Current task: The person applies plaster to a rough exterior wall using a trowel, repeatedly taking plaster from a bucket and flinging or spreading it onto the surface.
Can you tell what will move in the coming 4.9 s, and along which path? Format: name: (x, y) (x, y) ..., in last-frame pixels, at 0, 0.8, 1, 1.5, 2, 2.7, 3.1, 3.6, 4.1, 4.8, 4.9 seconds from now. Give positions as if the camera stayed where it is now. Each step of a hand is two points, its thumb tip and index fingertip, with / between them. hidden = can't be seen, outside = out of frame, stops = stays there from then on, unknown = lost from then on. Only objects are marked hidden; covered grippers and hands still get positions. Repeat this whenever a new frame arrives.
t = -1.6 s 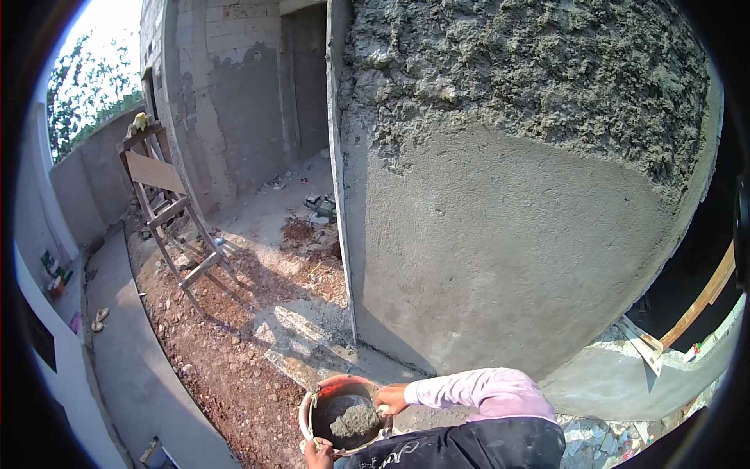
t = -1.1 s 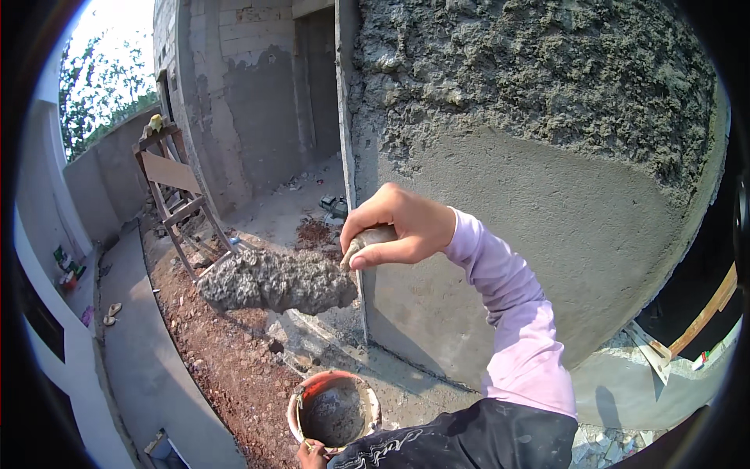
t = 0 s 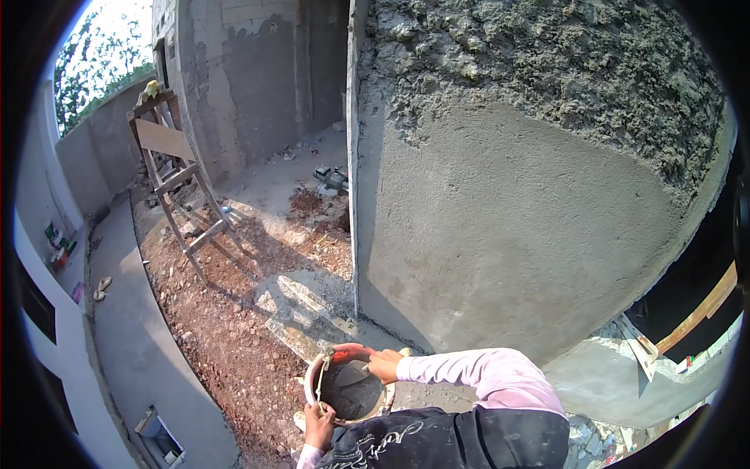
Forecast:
wooden-handled trowel: (357, 375) (346, 360) (314, 283) outside (348, 380) (348, 397) (321, 317) outside (337, 318) (361, 382) (358, 397)
faded red plaster bucket: (348, 386) (332, 387) (324, 386) (315, 383) (336, 385) (338, 381) (321, 378) (294, 375) (306, 374) (350, 382) (348, 383)
left hand: (332, 410)/(328, 409) (313, 417)/(310, 412) (309, 416)/(307, 411) (305, 416)/(301, 412) (320, 415)/(318, 412) (322, 408)/(320, 407) (302, 406)/(299, 405) (289, 401)/(286, 400) (293, 401)/(291, 399) (328, 408)/(326, 406) (325, 408)/(324, 408)
right hand: (380, 373)/(378, 368) (379, 360)/(376, 348) (367, 280)/(365, 262) outside (368, 381)/(370, 373) (370, 392)/(369, 385) (355, 315)/(355, 302) outside (360, 326)/(363, 325) (378, 380)/(376, 376) (375, 392)/(374, 388)

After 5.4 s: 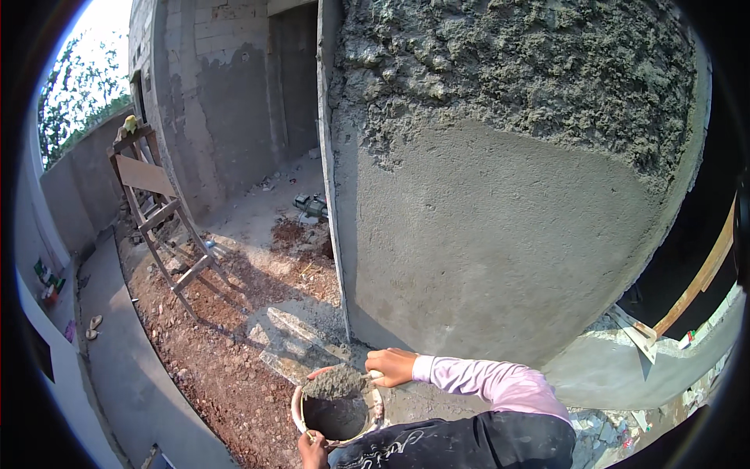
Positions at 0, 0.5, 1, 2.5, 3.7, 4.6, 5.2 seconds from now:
wooden-handled trowel: (343, 382) (283, 100) (374, 345) (344, 276) (375, 411) (365, 386) (411, 36)
faded red plaster bucket: (337, 410) (333, 410) (347, 414) (340, 407) (362, 408) (345, 411) (338, 412)
left hand: (318, 435)/(316, 435) (321, 436)/(321, 435) (331, 435)/(331, 436) (330, 436)/(329, 437) (348, 427)/(343, 426) (326, 435)/(324, 437) (324, 441)/(323, 443)
right hand: (375, 380)/(371, 368) (381, 109)/(368, 101) (393, 346)/(397, 345) (417, 259)/(412, 246) (397, 405)/(391, 401) (392, 382)/(393, 373) (440, 45)/(429, 57)

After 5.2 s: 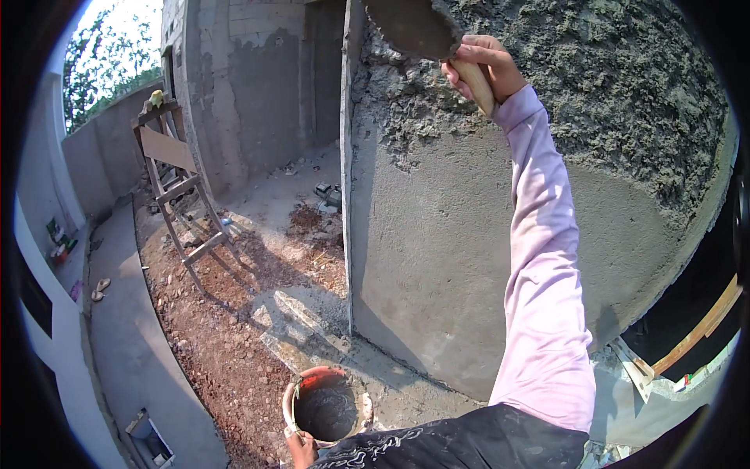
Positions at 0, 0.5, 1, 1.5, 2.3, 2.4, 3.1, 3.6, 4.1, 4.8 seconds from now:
wooden-handled trowel: (431, 35) (425, 392) (357, 375) (295, 382) (265, 402) (277, 404) (351, 292) (639, 187) (302, 261) (304, 319)
faded red plaster bucket: (326, 406) (335, 404) (316, 374) (226, 352) (230, 357) (242, 362) (259, 310) (235, 276) (247, 289) (265, 260)
left hand: (307, 432)/(306, 434) (312, 412)/(313, 414) (290, 362)/(281, 377) (234, 341)/(234, 354) (218, 333)/(210, 346) (227, 336)/(219, 349) (248, 285)/(244, 290) (227, 260)/(226, 267) (228, 266)/(229, 274) (274, 247)/(262, 248)
right hand: (462, 47)/(450, 59) (435, 398)/(440, 398) (360, 374)/(361, 367) (307, 392)/(309, 386) (268, 413)/(277, 409) (278, 419)/(290, 417) (337, 311)/(339, 298) (537, 123)/(573, 155) (284, 281)/(298, 279) (303, 333)/(304, 340)

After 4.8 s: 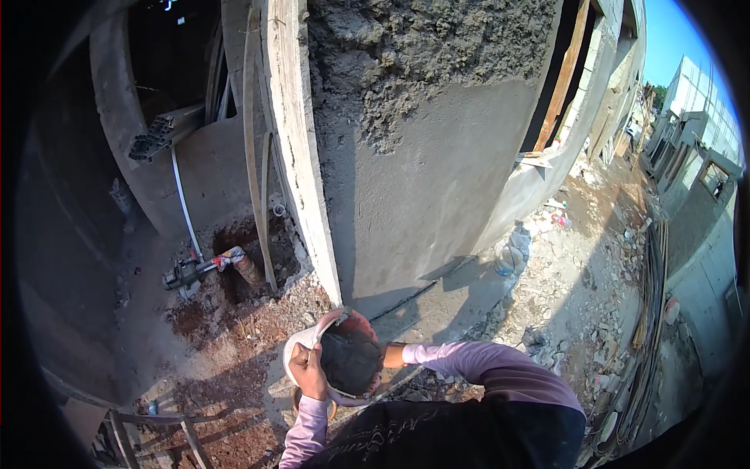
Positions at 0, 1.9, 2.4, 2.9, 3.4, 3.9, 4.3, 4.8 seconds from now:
wooden-handled trowel: (368, 355) (333, 359) (349, 374) (368, 275) (572, 29) (340, 337) (344, 374) (361, 389)
faded red plaster bucket: (337, 358) (317, 369) (341, 363) (303, 378) (307, 380) (311, 382) (330, 366) (337, 367)
left hand: (323, 340)/(315, 358) (279, 364)/(284, 385) (311, 338)/(308, 355) (273, 378)/(279, 388) (276, 382)/(283, 394) (291, 384)/(296, 397) (301, 350)/(299, 366) (317, 342)/(310, 360)
right hand: (386, 359)/(391, 361) (349, 366)/(352, 363) (358, 384)/(360, 389) (386, 295)/(367, 296) (530, 14)/(543, 23) (336, 347)/(337, 334) (358, 378)/(359, 375) (364, 396)/(372, 400)

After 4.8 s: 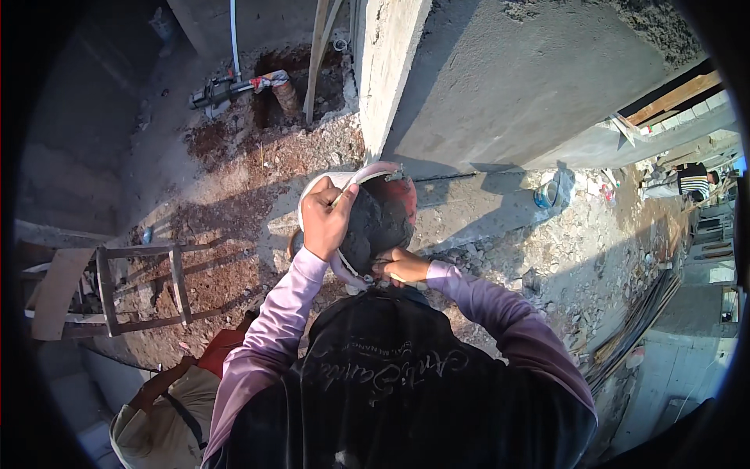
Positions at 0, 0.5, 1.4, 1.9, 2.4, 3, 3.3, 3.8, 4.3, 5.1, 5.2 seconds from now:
wooden-handled trowel: (373, 256) (400, 194) hidden (377, 229) (394, 222) (386, 259) (388, 237) (636, 68) hidden (379, 203) (372, 214)
faded red plaster bucket: (366, 225) (336, 240) (340, 235) (342, 232) (377, 212) (382, 222) (367, 219) (276, 233) (302, 225) (361, 206) (364, 196)
left hand: (353, 187)/(336, 205) (291, 228)/(291, 244) (297, 243)/(296, 258) (316, 216)/(314, 237) (362, 180)/(338, 197) (383, 204)/(362, 218) (313, 190)/(303, 215) (284, 244)/(273, 247) (297, 242)/(283, 247) (332, 201)/(333, 194) (337, 179)/(330, 191)
right hand: (374, 266)/(379, 271) (407, 222)/(399, 215) unknown

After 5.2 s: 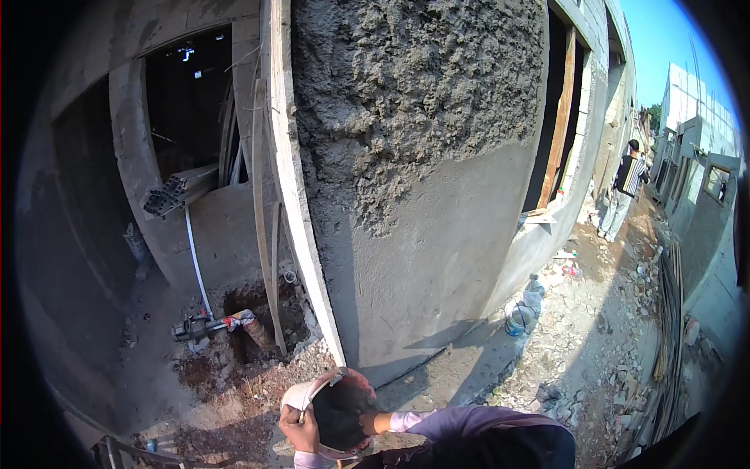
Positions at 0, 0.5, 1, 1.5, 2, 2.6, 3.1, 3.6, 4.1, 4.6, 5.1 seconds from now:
wooden-handled trowel: (355, 422) (354, 429) (346, 428) (439, 237) (619, 14) (334, 399) (335, 436) (358, 422) (362, 447) (355, 456) (345, 376)
faded red plaster bucket: (332, 413) (327, 414) (343, 409) (301, 430) (299, 434) (296, 438) (319, 418) (335, 434) (335, 429) (331, 426) (307, 436)
left hand: (307, 406)/(305, 415) (303, 396)/(293, 407) (305, 389)/(297, 403) (272, 439)/(271, 445) (273, 450)/(267, 452) (280, 448)/(269, 444) (288, 407)/(284, 416) (313, 413)/(303, 423) (322, 418)/(313, 428) (325, 423)/(317, 430) (274, 430)/(271, 446)
right hand: (363, 424)/(366, 419) (374, 432)/(375, 428) (358, 432)/(352, 441) (449, 259)/(424, 253) (575, 2)/(608, 16) (333, 410)/(334, 401) (345, 441)/(345, 433) (368, 430)/(371, 427) (374, 451)/(379, 445) (353, 451)/(353, 459) (366, 382)/(343, 388)

